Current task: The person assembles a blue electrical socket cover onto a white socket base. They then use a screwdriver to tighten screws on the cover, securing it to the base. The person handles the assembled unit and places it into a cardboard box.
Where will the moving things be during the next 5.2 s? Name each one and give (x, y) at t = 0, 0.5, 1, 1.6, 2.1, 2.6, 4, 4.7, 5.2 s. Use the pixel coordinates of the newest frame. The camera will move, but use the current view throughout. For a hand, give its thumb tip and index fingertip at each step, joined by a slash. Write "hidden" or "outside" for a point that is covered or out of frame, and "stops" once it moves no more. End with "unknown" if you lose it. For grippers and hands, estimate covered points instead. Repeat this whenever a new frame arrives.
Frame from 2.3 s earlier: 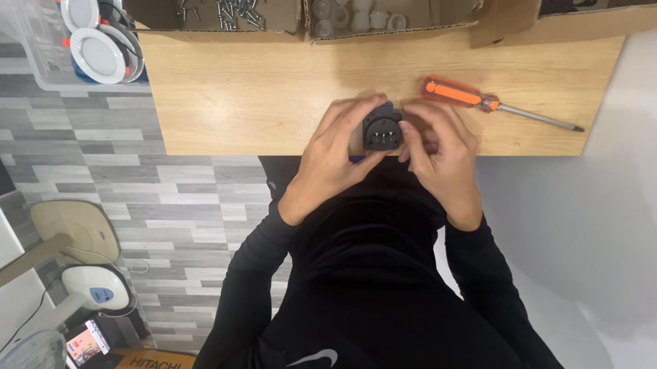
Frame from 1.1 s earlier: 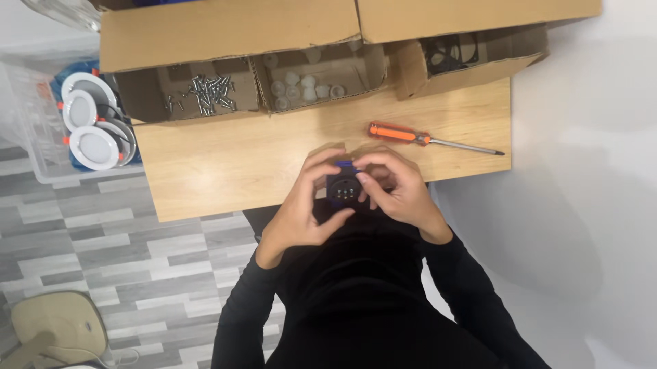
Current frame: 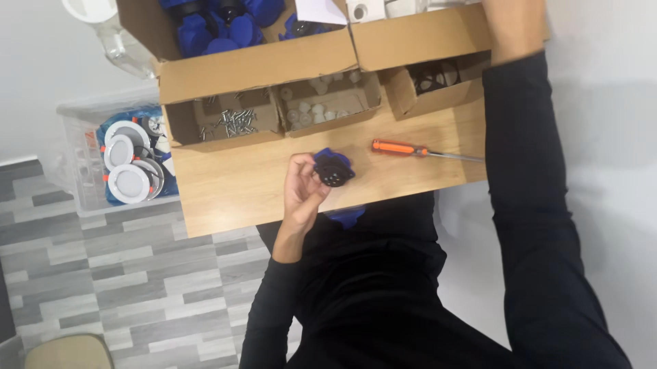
blue socket cover with black insert: (333, 168) (344, 166) (336, 167) (293, 174) (297, 178) (301, 173) (344, 173) (341, 172) (339, 176)
white socket base: hidden hidden (473, 31) (353, 166) (336, 171) (337, 171) (342, 175) (337, 175) (337, 180)
left hand: (329, 186)/(314, 163) (340, 182)/(326, 151) (326, 184)/(322, 150) (283, 189)/(272, 155) (305, 195)/(277, 159) (321, 201)/(284, 149) (358, 187)/(351, 158) (356, 188)/(344, 163) (340, 180)/(345, 162)

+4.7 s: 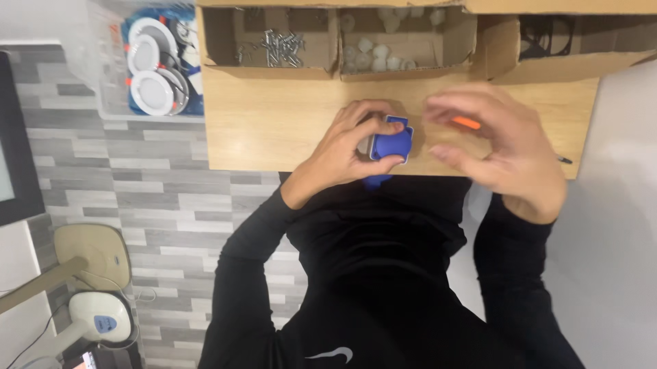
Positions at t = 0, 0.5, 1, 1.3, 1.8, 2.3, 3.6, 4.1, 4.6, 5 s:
blue socket cover with black insert: (391, 140) (391, 148) (390, 141) (389, 138) (387, 138) (391, 141) (420, 168) (407, 172) (416, 172) (404, 147)
white socket base: (386, 144) (388, 150) (385, 144) (384, 141) (382, 141) (385, 143) (423, 141) (415, 148) (412, 143) (399, 143)
orange-handled screwdriver: (472, 124) (472, 124) (472, 124) (472, 124) (472, 124) (472, 124) (472, 124) (472, 124) (472, 124) (493, 126)
small white plastic cap: hidden hidden hidden hidden (375, 94) (440, 145) (441, 149) (434, 161) hidden hidden
left hand: (403, 164)/(399, 131) (390, 152)/(403, 132) (395, 159)/(397, 137) (389, 155)/(400, 136) (393, 156)/(396, 133) (396, 160)/(402, 139) (423, 173)/(430, 178) (406, 182)/(412, 182) (416, 182)/(425, 190) (403, 155)/(415, 154)
right hand: (428, 150)/(428, 104) (351, 48)/(374, 71) (404, 54)/(368, 55) (392, 51)/(364, 49) (366, 101)/(371, 89) (435, 164)/(443, 141) (448, 156)/(440, 142) (436, 185)/(439, 154) (447, 140)/(430, 151) (443, 125)/(460, 100)

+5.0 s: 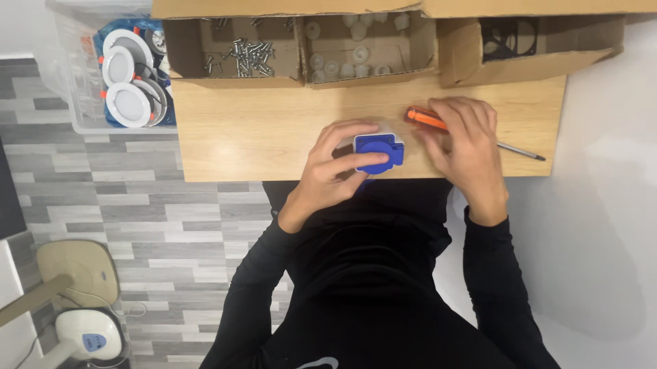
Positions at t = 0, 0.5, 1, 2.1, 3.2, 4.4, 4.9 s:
blue socket cover with black insert: (377, 153) (373, 154) (370, 151) (359, 142) stops
white socket base: (373, 149) (363, 154) (359, 153) (349, 143) (349, 143) (349, 143) (358, 146)
orange-handled screwdriver: (462, 129) (503, 113) (334, 53) (440, 46) (486, 89) (507, 96) (525, 124)
small metal screw: hidden hidden hidden (247, 60) (296, 117) (322, 136) (372, 158)
left hand: (378, 160)/(387, 159) (368, 164)/(379, 160) (373, 165)/(376, 150) (280, 140)/(264, 110) (299, 118)/(294, 112) (332, 145)/(316, 143) (369, 178)/(362, 137)
right hand: (416, 128)/(431, 103) (500, 116)/(531, 103) (344, 60)/(356, 42) (485, 75)/(470, 39) (556, 116)/(534, 71) (581, 98)/(551, 63) (617, 125)/(569, 83)

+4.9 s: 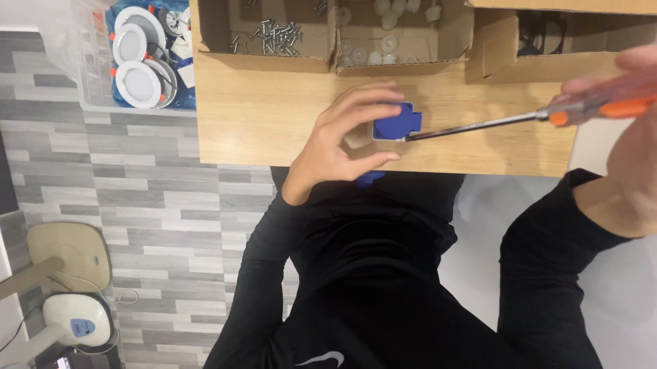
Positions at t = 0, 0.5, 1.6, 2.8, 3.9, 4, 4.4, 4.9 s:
white socket base: (388, 125) (386, 138) stops
orange-handled screwdriver: (563, 112) (523, 123) (495, 107) (493, 130) (489, 133) (491, 134) (485, 124) (486, 132)
small metal screw: (400, 139) (420, 138) (426, 128) (429, 130) (434, 129) (434, 128) (437, 127) (441, 127)
left hand: (402, 156)/(400, 112) (404, 153)/(415, 119) (412, 159)/(415, 114) stops
right hand: outside/(621, 65) (566, 118)/(551, 80) (467, 111)/(580, 16) (445, 156)/(585, 139) (489, 190)/(526, 108) (540, 148)/(533, 115) (466, 133)/(493, 115) (512, 148)/(512, 116)

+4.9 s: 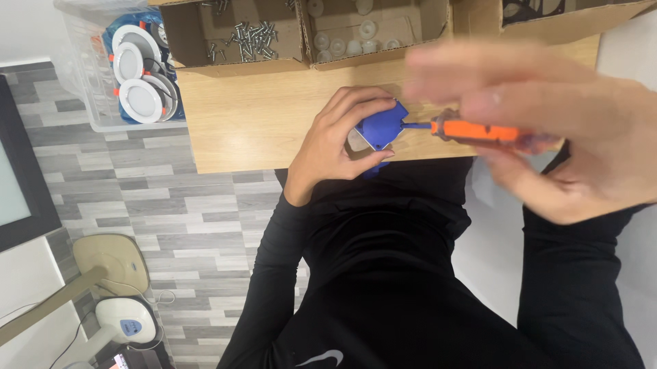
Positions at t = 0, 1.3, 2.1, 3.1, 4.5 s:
orange-handled screwdriver: (450, 126) (447, 123) (442, 136) (317, 15) (306, 20)
right hand: (486, 137)/(466, 110) (409, 136)/(467, 89) (443, 177)/(453, 129) (351, 27)/outside (336, 30)/outside

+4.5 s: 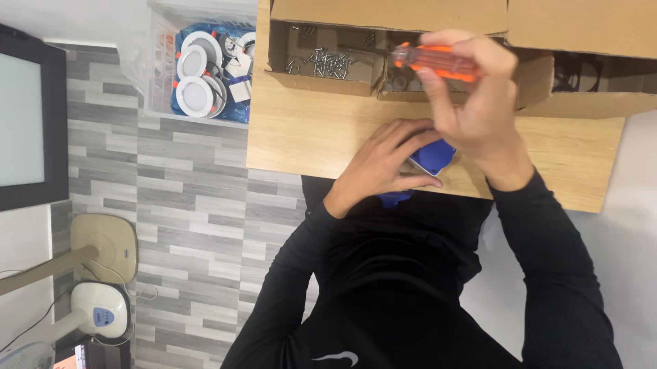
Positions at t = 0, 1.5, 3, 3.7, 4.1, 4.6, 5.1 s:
white socket base: (426, 159) (430, 157) (430, 157) (439, 153) (435, 151) stops
orange-handled screwdriver: (407, 55) (575, 95) (601, 150) (569, 164) (559, 145) (543, 144) (542, 152)
small metal screw: hidden (379, 82) (426, 153) (470, 166) (477, 150) stops
left hand: (441, 187)/(441, 135) (376, 112)/(365, 86) (434, 163)/(432, 142) (451, 166)/(456, 141) (449, 167)/(453, 127) (453, 171)/(446, 123) (453, 172)/(447, 124)
right hand: (425, 68)/(455, 43) (656, 118)/(642, 79) (656, 192)/(610, 127) (633, 176)/(582, 136) (609, 148)/outside (534, 149)/(605, 101) (533, 169)/(625, 99)

